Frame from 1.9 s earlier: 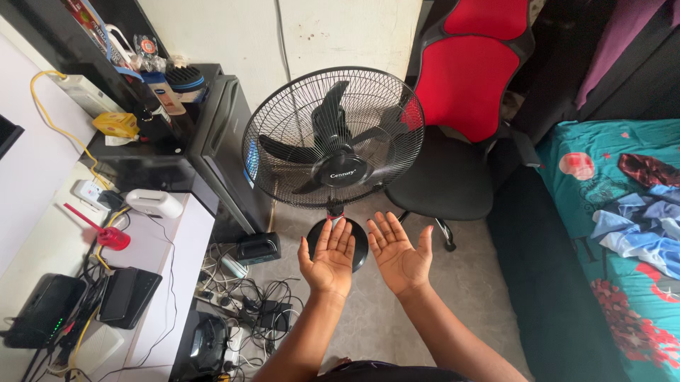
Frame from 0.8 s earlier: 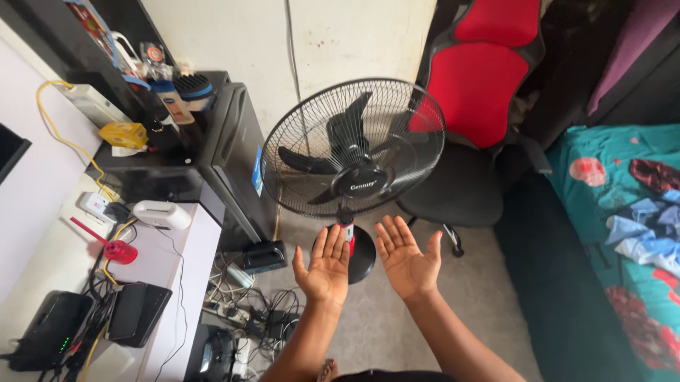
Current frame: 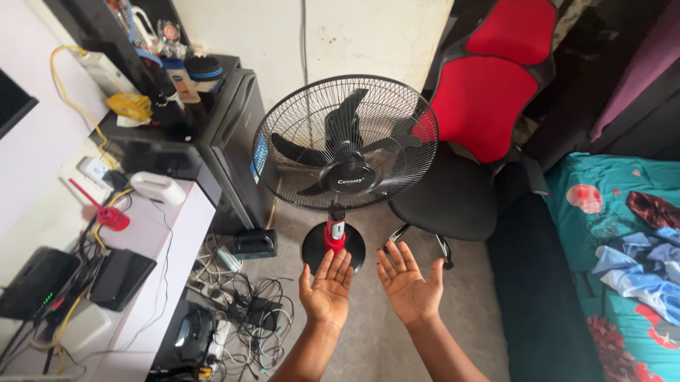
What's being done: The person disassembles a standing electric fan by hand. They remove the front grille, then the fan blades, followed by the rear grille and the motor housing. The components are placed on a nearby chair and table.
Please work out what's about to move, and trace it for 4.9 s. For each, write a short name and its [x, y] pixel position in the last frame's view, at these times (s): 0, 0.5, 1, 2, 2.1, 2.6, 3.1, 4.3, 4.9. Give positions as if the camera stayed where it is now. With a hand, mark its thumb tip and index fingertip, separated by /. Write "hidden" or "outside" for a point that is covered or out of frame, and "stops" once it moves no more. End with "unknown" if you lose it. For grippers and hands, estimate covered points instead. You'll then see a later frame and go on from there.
round black wire front fan grille: [346, 159] [346, 159] [346, 159] [342, 154] [341, 153] [341, 148] [343, 145] [341, 145] [342, 137]
left hand: [304, 264]/[333, 248] [303, 264]/[331, 248] [257, 208]/[270, 206] [247, 142]/[255, 139] [246, 139]/[254, 137] [242, 142]/[252, 141] [249, 149]/[250, 145] [244, 143]/[248, 152] [240, 137]/[250, 147]
right hand: [444, 256]/[400, 243] [449, 254]/[408, 243] [419, 205]/[394, 201] [444, 135]/[429, 135] [443, 136]/[430, 134] [442, 138]/[428, 136] [451, 131]/[441, 130] [429, 110]/[434, 120] [429, 111]/[432, 117]

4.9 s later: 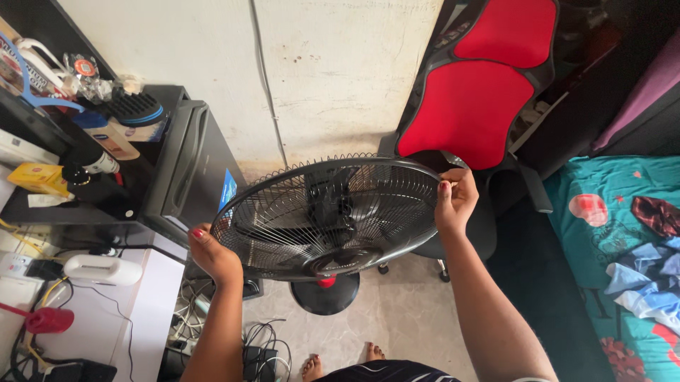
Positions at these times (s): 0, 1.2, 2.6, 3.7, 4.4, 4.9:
left hand: [197, 232]/[213, 233] [330, 189]/[302, 168] [330, 181]/[307, 182] [329, 217]/[302, 177] [341, 215]/[307, 190] [334, 209]/[300, 181]
right hand: [443, 181]/[443, 180] [415, 248]/[383, 242] [412, 251]/[384, 245] [402, 254]/[380, 245] [402, 250]/[380, 245] [401, 251]/[390, 253]

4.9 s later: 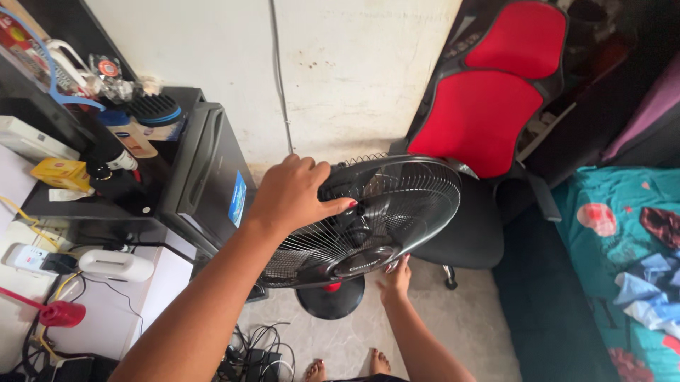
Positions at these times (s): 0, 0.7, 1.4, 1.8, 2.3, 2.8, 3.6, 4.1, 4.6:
left hand: [350, 206]/[317, 178] [290, 230]/[253, 198] [281, 246]/[245, 215] [279, 246]/[242, 218] [276, 244]/[237, 219] [275, 249]/[234, 220] [275, 240]/[236, 218] stops
right hand: [407, 255]/[396, 258] [420, 182]/[425, 158] [417, 195]/[430, 163] [418, 195]/[431, 165] [469, 180]/[473, 162] [399, 254]/[386, 257] [397, 253]/[383, 246] [393, 258]/[392, 254] [417, 257]/[398, 258]

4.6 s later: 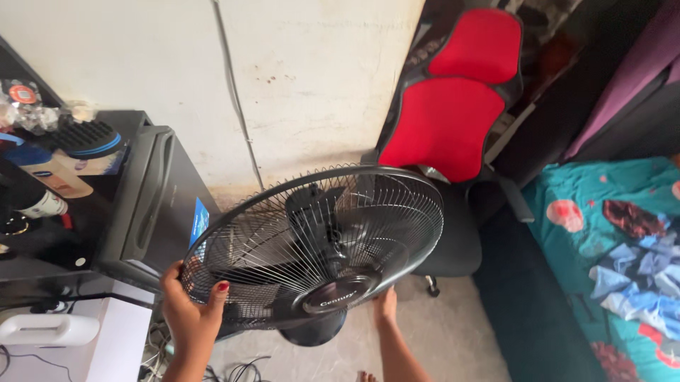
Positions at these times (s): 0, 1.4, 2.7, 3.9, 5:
round black wire front fan grille: [323, 267] [315, 276] [316, 276] [318, 276] [320, 281]
left hand: [228, 285]/[181, 264] [208, 323]/[227, 289] [217, 324]/[226, 289] [222, 320]/[230, 283] [224, 324]/[234, 290]
right hand: [393, 270]/[374, 272] [396, 220]/[382, 187] [303, 211]/[305, 193] [258, 223]/[264, 208] [348, 198]/[335, 191]

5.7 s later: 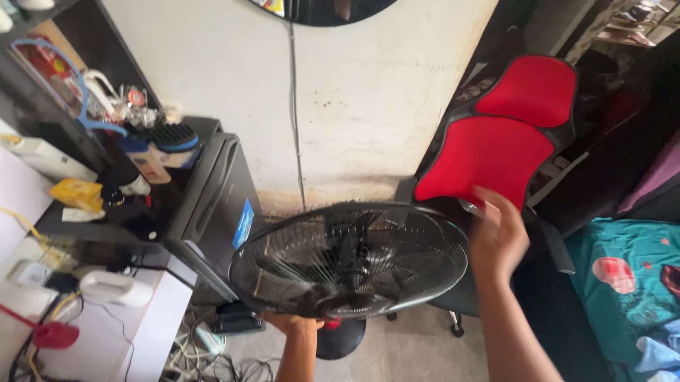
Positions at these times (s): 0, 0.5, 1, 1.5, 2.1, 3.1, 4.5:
round black wire front fan grille: [350, 279] [349, 284] [350, 277] [352, 271] [353, 275] [355, 293] [339, 317]
left hand: [260, 308]/[280, 285] [211, 296]/[227, 274] [313, 264]/[297, 245] [327, 244]/[305, 227] [327, 240]/[319, 248] [329, 252]/[321, 252] [336, 293]/[328, 305]
right hand: [489, 209]/[484, 200] [466, 275]/[435, 277] [445, 284]/[437, 283] [439, 284]/[433, 285] [433, 283]/[424, 289] [352, 217]/[354, 208] [436, 301]/[410, 330]

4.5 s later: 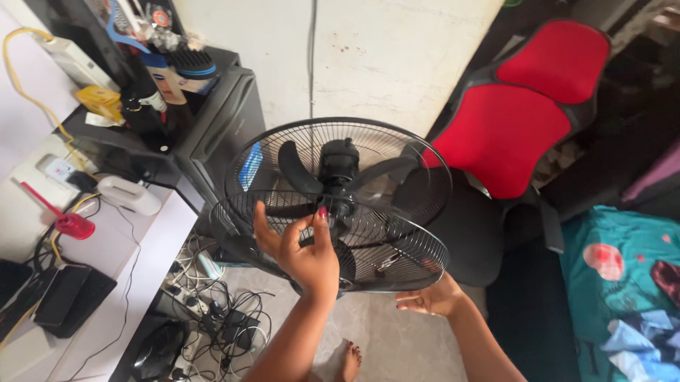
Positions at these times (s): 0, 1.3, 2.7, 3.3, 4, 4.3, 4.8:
round black wire front fan grille: [329, 249] [484, 361] [540, 318] [542, 326] [509, 316] [510, 317] [508, 311]
left hand: [323, 213]/[314, 224] [402, 346]/[395, 340] [433, 310]/[437, 301] [452, 332]/[455, 318] [422, 291]/[426, 288] [423, 286]/[425, 286] [426, 291]/[424, 288]
right hand: [428, 257]/[398, 280] outside [528, 344]/[530, 343] [506, 334]/[534, 317] outside outside outside

